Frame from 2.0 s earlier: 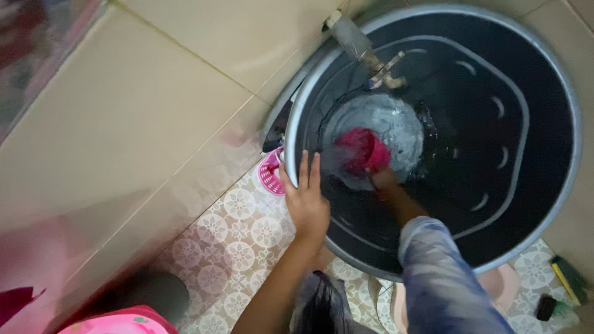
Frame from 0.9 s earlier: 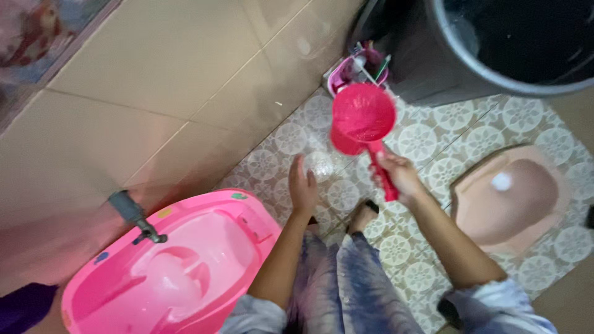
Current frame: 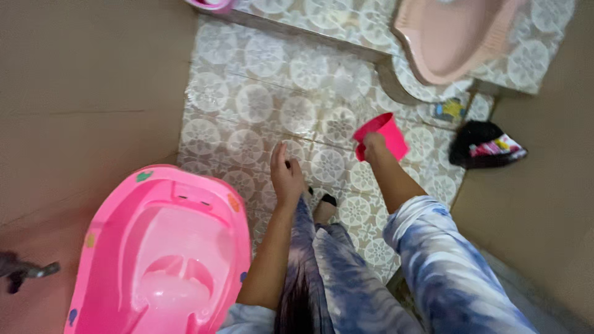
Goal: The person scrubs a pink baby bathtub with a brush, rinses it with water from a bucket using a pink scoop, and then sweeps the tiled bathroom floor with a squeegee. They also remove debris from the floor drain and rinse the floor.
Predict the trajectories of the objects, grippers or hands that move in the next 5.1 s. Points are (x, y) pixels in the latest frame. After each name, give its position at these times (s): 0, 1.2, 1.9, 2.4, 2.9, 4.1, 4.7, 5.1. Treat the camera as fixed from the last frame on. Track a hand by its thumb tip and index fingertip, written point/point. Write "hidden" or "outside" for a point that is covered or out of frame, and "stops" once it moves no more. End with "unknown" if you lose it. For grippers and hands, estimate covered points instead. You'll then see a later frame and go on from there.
pink water scoop: (382, 135) (384, 78) outside outside outside outside (379, 70) (430, 61)
left hand: (293, 159)/(285, 143) (302, 117)/(293, 101) outside outside outside outside (325, 22)/(326, 29) (337, 25)/(325, 24)
right hand: (368, 131)/(368, 136) (388, 102)/(389, 108) outside outside outside outside (397, 52)/(391, 61) (437, 35)/(438, 41)

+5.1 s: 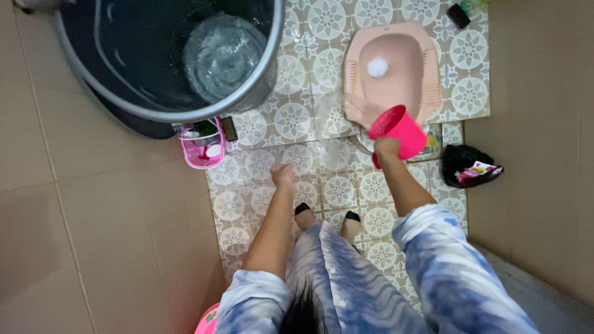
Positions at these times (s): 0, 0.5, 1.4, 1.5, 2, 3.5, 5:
pink water scoop: (397, 133) (470, 104) (269, 40) (263, 18) (215, 36) stops
left hand: (291, 161)/(283, 160) (298, 155)/(287, 150) (246, 136)/(242, 130) (246, 130)/(243, 123) (311, 102)/(309, 95) (433, 6)/(429, 3) outside
right hand: (378, 137)/(382, 140) (422, 141)/(449, 134) (278, 75)/(267, 79) (277, 51)/(260, 49) (401, 100)/(391, 101) outside outside

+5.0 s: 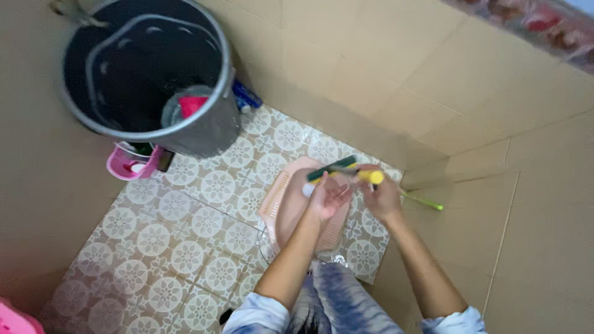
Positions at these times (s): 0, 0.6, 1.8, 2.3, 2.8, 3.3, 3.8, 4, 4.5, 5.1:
green and yellow long-handled squeegee: (348, 172) (213, 187) (172, 246) (154, 271) (205, 238) (188, 201) (261, 268) (226, 241) (230, 240) (267, 281)
left hand: (326, 175)/(339, 180) (202, 183)/(199, 183) (147, 254)/(155, 256) (97, 285)/(96, 282) (88, 276)/(88, 274) (106, 253)/(107, 250) (125, 251)/(126, 247) (127, 250)/(128, 246) (132, 269)/(133, 263) (162, 301)/(163, 295)
right hand: (361, 179)/(362, 171) (118, 245)/(147, 246) (136, 269)/(143, 258) (126, 263)/(118, 259) (176, 244)/(176, 238) (164, 214)/(160, 202) (226, 281)/(227, 265) (202, 256)/(202, 244) (209, 264)/(209, 247) (243, 308)/(248, 293)

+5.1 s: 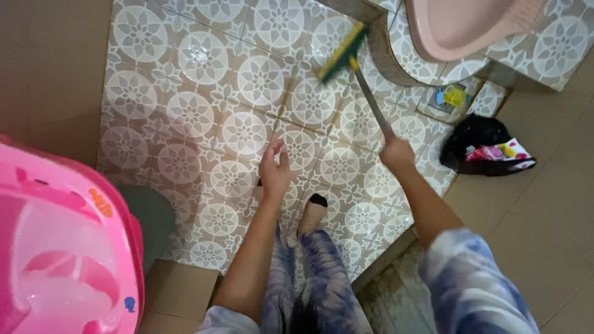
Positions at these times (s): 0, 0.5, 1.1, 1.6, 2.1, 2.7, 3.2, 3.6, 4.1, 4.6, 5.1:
green and yellow long-handled squeegee: (373, 105) (351, 84) (420, 145) (348, 95) (316, 106) (231, 19) (355, 127) (271, 118) (422, 172) (372, 232) (358, 230)
left hand: (283, 149)/(279, 140) (274, 146)/(271, 137) (273, 147)/(271, 137) (267, 148)/(264, 138) (225, 138)/(220, 128) (200, 142)/(194, 134) (221, 137)/(217, 127) (238, 141)/(234, 130) (296, 149)/(294, 137) (340, 157)/(341, 146) (393, 151)/(395, 142)
right hand: (386, 144)/(387, 123) (363, 120)/(364, 106) (413, 170)/(413, 163) (353, 123)/(353, 110) (326, 138)/(327, 125) (259, 50)/(248, 25) (368, 161)/(365, 145) (299, 146)/(288, 126) (416, 202)/(416, 198) (360, 260)/(369, 248) (344, 260)/(352, 249)

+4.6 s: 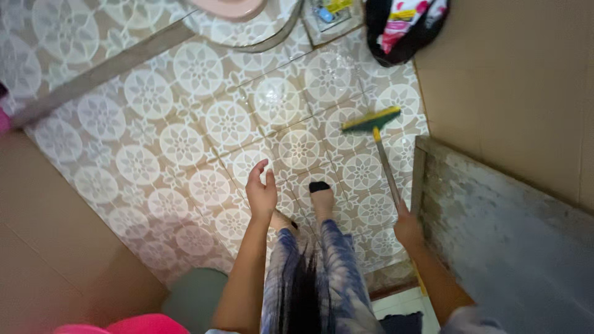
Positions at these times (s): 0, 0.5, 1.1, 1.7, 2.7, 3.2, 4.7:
green and yellow long-handled squeegee: (390, 178) (378, 185) (365, 143) (287, 203) (277, 171) (304, 182) (282, 197)
left hand: (269, 172)/(265, 161) (302, 125)/(300, 115) (228, 92)/(228, 83) (178, 106)/(180, 97) (172, 137)/(175, 128) (176, 140)/(178, 131) (158, 140)/(159, 132)
right hand: (396, 213)/(399, 195) (384, 224)/(387, 206) (358, 143)/(362, 145) (275, 222)/(275, 229) (259, 177)/(272, 179) (291, 187)/(295, 189) (270, 209)/(276, 210)

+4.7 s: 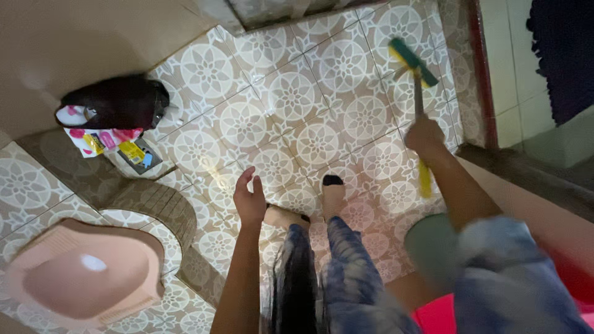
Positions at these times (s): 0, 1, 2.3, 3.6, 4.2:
green and yellow long-handled squeegee: (419, 104) (417, 107) (356, 93) (405, 78) (269, 81)
left hand: (256, 176)/(251, 167) (258, 152)/(254, 142) (239, 95)/(236, 81) (200, 97)/(195, 83) (190, 126)/(186, 113)
right hand: (415, 129)/(423, 122) (409, 121)/(413, 118) (367, 130)/(372, 109) (359, 124)/(368, 104) (270, 112)/(271, 107)

